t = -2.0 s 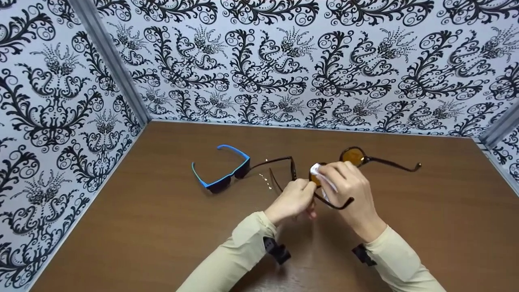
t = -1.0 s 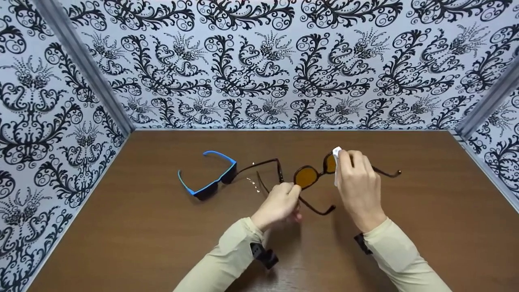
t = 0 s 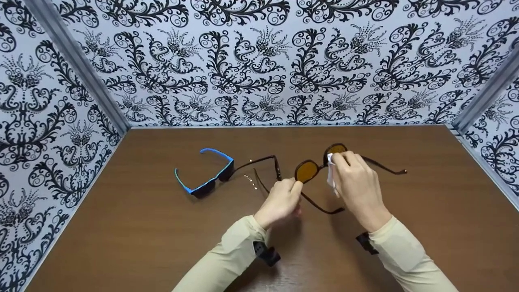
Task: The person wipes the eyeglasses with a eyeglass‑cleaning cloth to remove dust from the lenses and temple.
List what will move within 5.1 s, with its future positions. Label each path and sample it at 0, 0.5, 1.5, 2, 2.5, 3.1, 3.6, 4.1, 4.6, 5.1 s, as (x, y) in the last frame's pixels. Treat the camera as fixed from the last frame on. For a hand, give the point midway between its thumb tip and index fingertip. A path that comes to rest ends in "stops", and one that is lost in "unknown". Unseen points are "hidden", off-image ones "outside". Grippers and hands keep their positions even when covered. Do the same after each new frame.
brown sunglasses with amber lenses: (321, 166) (323, 171) (322, 173) (322, 170) (318, 159) (296, 151) (287, 145) (292, 148) (308, 158) (318, 170)
white cleaning cloth: (331, 169) (335, 155) (339, 178) (335, 180) (329, 176) (338, 183) (378, 160) (354, 178) (352, 174) (348, 172)
left hand: (303, 192) (302, 196) (300, 197) (299, 193) (299, 189) (286, 179) (277, 176) (280, 178) (290, 187) (296, 195)
right hand: (336, 163) (340, 159) (344, 167) (340, 168) (339, 169) (349, 174) (393, 152) (363, 167) (360, 165) (359, 165)

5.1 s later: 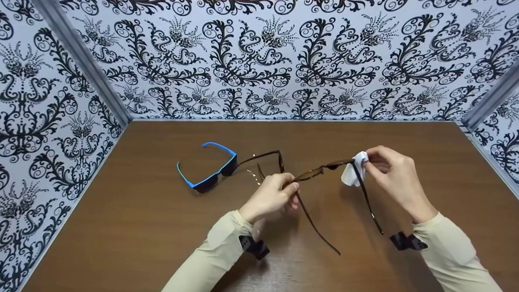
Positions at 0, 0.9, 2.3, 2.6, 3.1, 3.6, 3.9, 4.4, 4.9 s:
brown sunglasses with amber lenses: (324, 167) (316, 163) (322, 168) (320, 168) (310, 160) (297, 149) (292, 144) (299, 152) (310, 167)
white cleaning cloth: (354, 170) (355, 196) (358, 180) (355, 184) (346, 204) (348, 217) (346, 218) (336, 210) (338, 190)
left hand: (300, 192) (293, 181) (297, 186) (294, 183) (285, 175) (274, 167) (270, 164) (275, 169) (284, 181)
right hand: (366, 162) (368, 191) (365, 171) (364, 177) (356, 197) (355, 210) (356, 210) (346, 193) (351, 175)

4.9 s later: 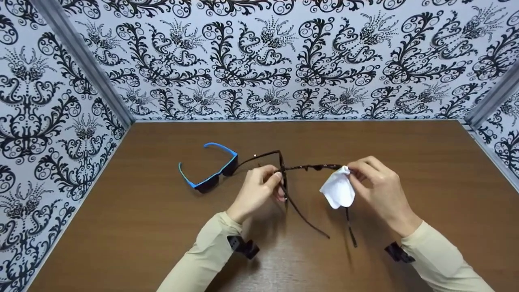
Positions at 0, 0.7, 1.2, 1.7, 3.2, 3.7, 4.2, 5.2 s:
brown sunglasses with amber lenses: (310, 167) (311, 170) (299, 162) (294, 160) (295, 163) (300, 163) (309, 165) (300, 154)
white cleaning cloth: (338, 189) (338, 187) (338, 208) (339, 217) (329, 209) (310, 204) (300, 187) (317, 200)
left hand: (284, 180) (286, 191) (277, 182) (272, 179) (279, 187) (284, 188) (294, 186) (284, 177)
right hand: (351, 174) (348, 176) (347, 199) (344, 211) (335, 199) (318, 198) (302, 187) (327, 196)

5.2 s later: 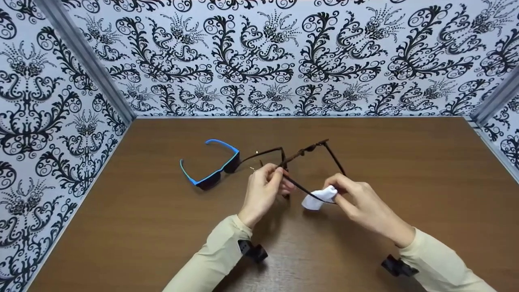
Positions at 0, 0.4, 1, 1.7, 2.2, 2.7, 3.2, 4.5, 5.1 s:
brown sunglasses with amber lenses: (303, 151) (290, 145) (294, 144) (312, 145) (312, 148) (303, 143) (300, 130) (337, 195) (336, 195)
white cleaning cloth: (319, 198) (338, 197) (324, 195) (300, 184) (307, 187) (340, 182) (357, 171) (371, 182) (350, 197)
left hand: (287, 175) (275, 172) (281, 173) (296, 177) (294, 175) (288, 170) (285, 154) (311, 194) (306, 188)
right hand: (330, 194) (348, 189) (336, 190) (303, 183) (316, 181) (351, 176) (370, 168) (386, 179) (360, 190)

